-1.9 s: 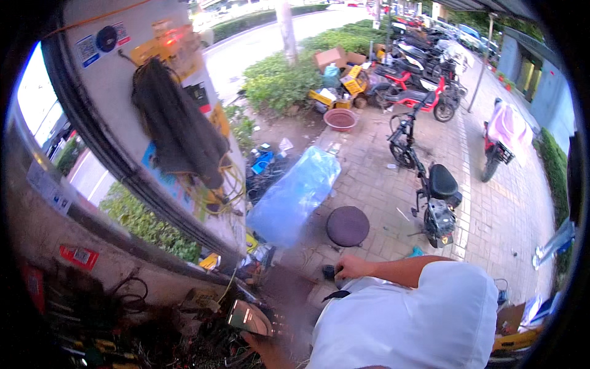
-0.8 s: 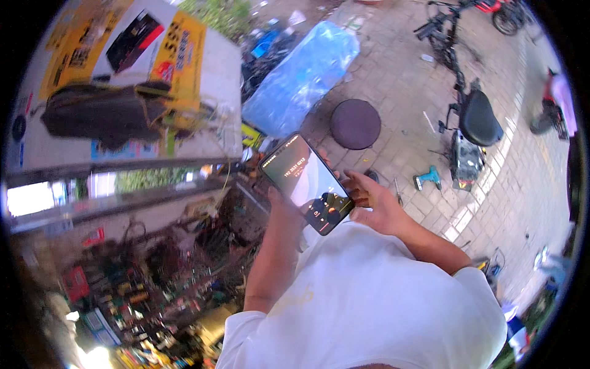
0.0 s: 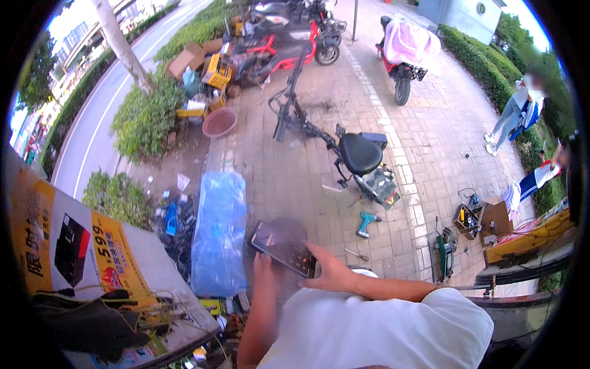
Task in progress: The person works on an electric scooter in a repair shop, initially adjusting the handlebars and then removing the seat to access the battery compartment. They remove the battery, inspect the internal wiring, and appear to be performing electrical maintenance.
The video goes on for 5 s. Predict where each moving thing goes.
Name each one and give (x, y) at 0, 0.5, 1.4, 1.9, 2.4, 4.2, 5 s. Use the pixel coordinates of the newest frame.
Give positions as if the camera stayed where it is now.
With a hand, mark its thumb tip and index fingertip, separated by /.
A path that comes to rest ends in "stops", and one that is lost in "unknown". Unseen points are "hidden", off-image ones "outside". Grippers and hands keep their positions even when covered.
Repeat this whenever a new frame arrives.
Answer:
black smartphone: (284, 249) (281, 251) (286, 253) (292, 251) (290, 252) (310, 243) (380, 289)
left hand: (264, 256)/(271, 236) (272, 257)/(272, 233) (268, 257)/(272, 236) (279, 254)/(276, 239) (275, 253)/(275, 237) (269, 248)/(275, 240) (260, 298)/(256, 296)
right hand: (301, 285)/(305, 240) (295, 285)/(299, 238) (304, 287)/(307, 242) (307, 284)/(311, 243) (305, 283)/(307, 243) (323, 268)/(329, 237) (389, 301)/(395, 284)

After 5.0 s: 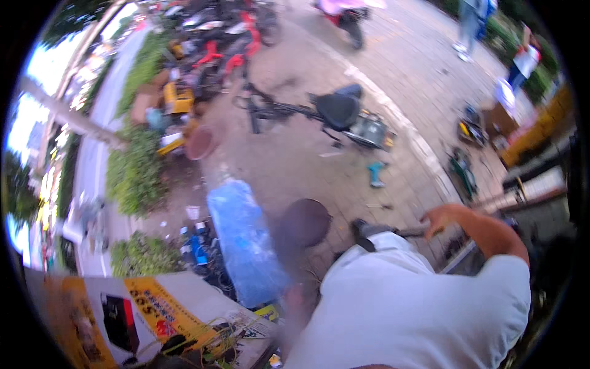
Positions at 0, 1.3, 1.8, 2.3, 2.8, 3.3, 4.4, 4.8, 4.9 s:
black folding electric scooter with saddle: (312, 112) (312, 112) (312, 112) (312, 112) (312, 112) (307, 109) (303, 100) stops
left hand: (305, 286)/(301, 285) (303, 280)/(299, 282) (308, 285)/(307, 288) (307, 277)/(303, 278) (302, 223)/(300, 229) (274, 173)/(265, 179) (232, 102)/(227, 93) (236, 88)/(233, 92) (238, 86)/(235, 91)
right hand: (425, 242)/(424, 222) (398, 224)/(400, 215) (414, 223)/(414, 220) (397, 182)/(398, 181) (361, 135)/(362, 136) (349, 135)/(348, 137) (302, 53)/(303, 50) (310, 65)/(316, 67) (310, 64)/(317, 66)

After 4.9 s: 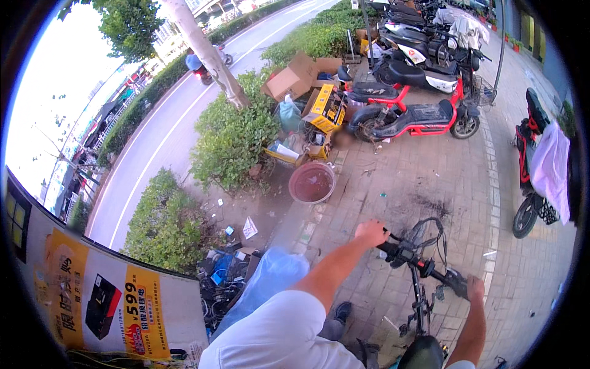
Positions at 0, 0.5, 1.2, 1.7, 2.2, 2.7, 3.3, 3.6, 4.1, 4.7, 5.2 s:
right hand: (470, 276)/(471, 281) (467, 280)/(466, 286) (462, 283)/(460, 291) stops

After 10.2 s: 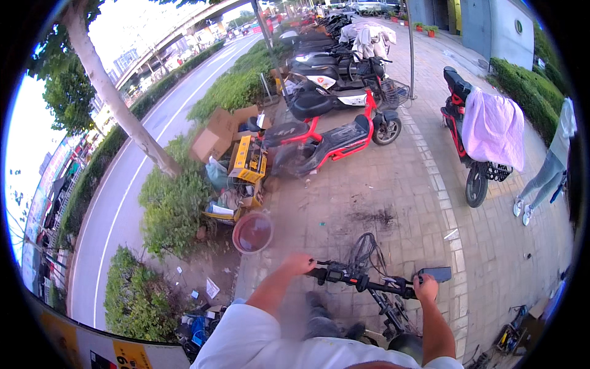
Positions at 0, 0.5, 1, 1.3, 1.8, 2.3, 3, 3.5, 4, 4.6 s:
left hand: (315, 263)/(310, 262) (354, 249)/(350, 244) (375, 252)/(374, 246) (354, 250)/(352, 244) (319, 261)/(313, 259) (321, 260)/(314, 261) (319, 257)/(312, 261) (346, 226)/(352, 229) (360, 232)/(360, 231) (318, 265)/(313, 263)
right hand: (418, 280)/(421, 279) (320, 328)/(315, 314) (304, 335)/(296, 316) (367, 299)/(371, 284) (415, 294)/(418, 290) (421, 268)/(415, 275) (459, 279)/(445, 275) (345, 288)/(326, 292) (370, 274)/(352, 273) (412, 277)/(416, 277)

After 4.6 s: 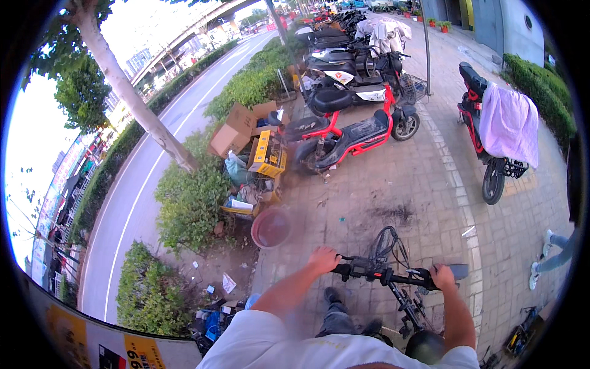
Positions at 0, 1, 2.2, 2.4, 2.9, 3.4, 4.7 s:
black folding electric scooter with saddle: (406, 303) (412, 299) (411, 302) (410, 299) (410, 299) (410, 300) (416, 291)
right hand: (432, 272)/(436, 272) (434, 279)/(439, 285) (436, 277)/(439, 282) (435, 278)/(439, 280) (436, 277)/(440, 282) (437, 277)/(443, 283) (435, 280)/(439, 289)

